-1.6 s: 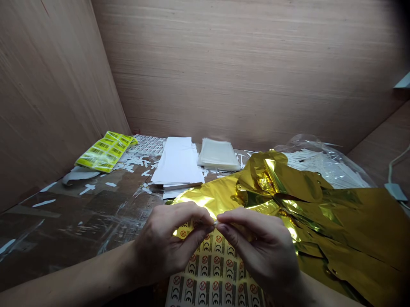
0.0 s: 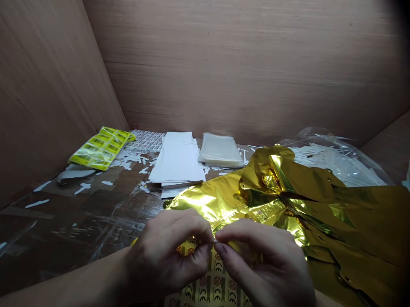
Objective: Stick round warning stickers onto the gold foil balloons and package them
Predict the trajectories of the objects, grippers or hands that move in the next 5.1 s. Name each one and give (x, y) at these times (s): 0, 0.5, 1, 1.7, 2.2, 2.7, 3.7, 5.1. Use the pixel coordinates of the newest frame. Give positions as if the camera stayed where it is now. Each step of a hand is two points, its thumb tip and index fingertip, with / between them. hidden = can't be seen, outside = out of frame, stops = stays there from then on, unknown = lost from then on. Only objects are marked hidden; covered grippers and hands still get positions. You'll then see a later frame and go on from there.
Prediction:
sheet of CE warning stickers: (210, 283) (206, 288) (213, 299) (225, 306) (230, 303) (224, 285) (216, 282) (222, 292)
left hand: (205, 240)/(212, 247) (206, 238)/(216, 241) (210, 237)/(218, 237) (209, 234)/(216, 236) (209, 240)/(214, 246) (173, 242)/(168, 215) (166, 260)/(162, 225) (167, 258)/(161, 234)
right hand: (221, 247)/(215, 244) (221, 245)/(215, 250) (217, 235)/(215, 249) (218, 223)/(218, 238) (220, 219)/(218, 229) (219, 228)/(222, 235) (216, 233)/(223, 241) (216, 232)/(223, 243)

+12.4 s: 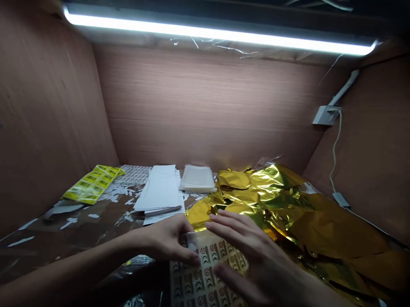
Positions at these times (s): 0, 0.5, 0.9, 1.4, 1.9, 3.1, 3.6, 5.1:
sheet of CE warning stickers: (208, 275) (206, 268) (207, 274) (209, 278) (208, 278) (231, 271) (216, 278) (216, 279)
left hand: (200, 269)/(194, 266) (203, 232)/(203, 222) (204, 247)/(209, 237) (207, 248)/(211, 249) (205, 248)/(207, 252) (197, 232)/(200, 238) (205, 221)/(206, 228) (213, 246)/(220, 240)
right hand: (221, 263)/(210, 225) (215, 239)/(210, 231) (218, 247)/(210, 240) (214, 250)/(211, 252) (216, 254)/(212, 250) (244, 226)/(233, 213) (212, 234)/(210, 223) (219, 243)/(216, 250)

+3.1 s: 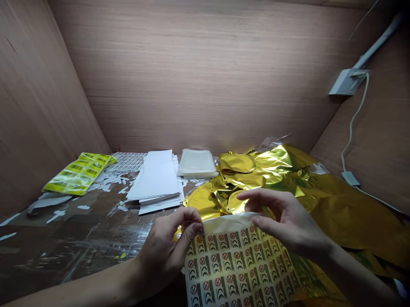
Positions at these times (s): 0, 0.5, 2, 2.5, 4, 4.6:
sheet of CE warning stickers: (237, 266) (220, 274) (221, 280) (223, 285) (251, 261) (250, 266)
left hand: (196, 224)/(200, 230) (205, 210)/(207, 218) (215, 240)/(223, 235) (213, 238)/(217, 239) (197, 234)/(187, 220) (198, 234)/(185, 219)
right hand: (251, 214)/(238, 200) (214, 225)/(211, 212) (222, 236)/(219, 244) (219, 235)/(217, 246) (237, 210)/(239, 219) (235, 212)/(236, 222)

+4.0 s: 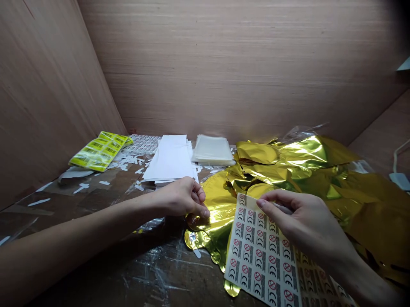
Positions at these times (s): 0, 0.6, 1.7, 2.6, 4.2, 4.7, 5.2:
sheet of CE warning stickers: (272, 256) (272, 260) (267, 270) (260, 283) hidden hidden (106, 220)
gold foil balloon: (231, 209) (231, 209) (231, 209) (231, 209) (231, 209) (256, 211) (254, 216)
right hand: (259, 201)/(259, 210) (257, 203)/(256, 213) (251, 210)/(252, 221) (241, 244)/(234, 235) (216, 241)/(220, 247) (245, 225)/(237, 232) (228, 235)/(236, 236)

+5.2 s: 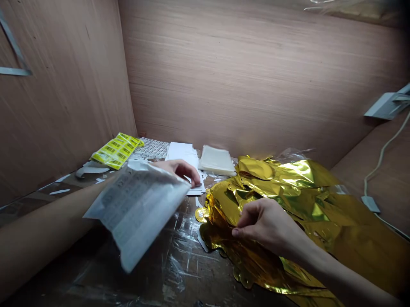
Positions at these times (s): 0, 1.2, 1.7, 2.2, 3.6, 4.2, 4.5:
sheet of CE warning stickers: (138, 209) (118, 265) (136, 250) (213, 247) (273, 234) (263, 245) (273, 241)
gold foil balloon: (256, 217) hidden (305, 188) stops
left hand: (203, 187)/(200, 183) (182, 230)/(217, 234) (189, 221)/(214, 221) (205, 198)/(203, 203) (253, 220)/(244, 206) (247, 223)/(246, 212) (244, 221)/(248, 214)

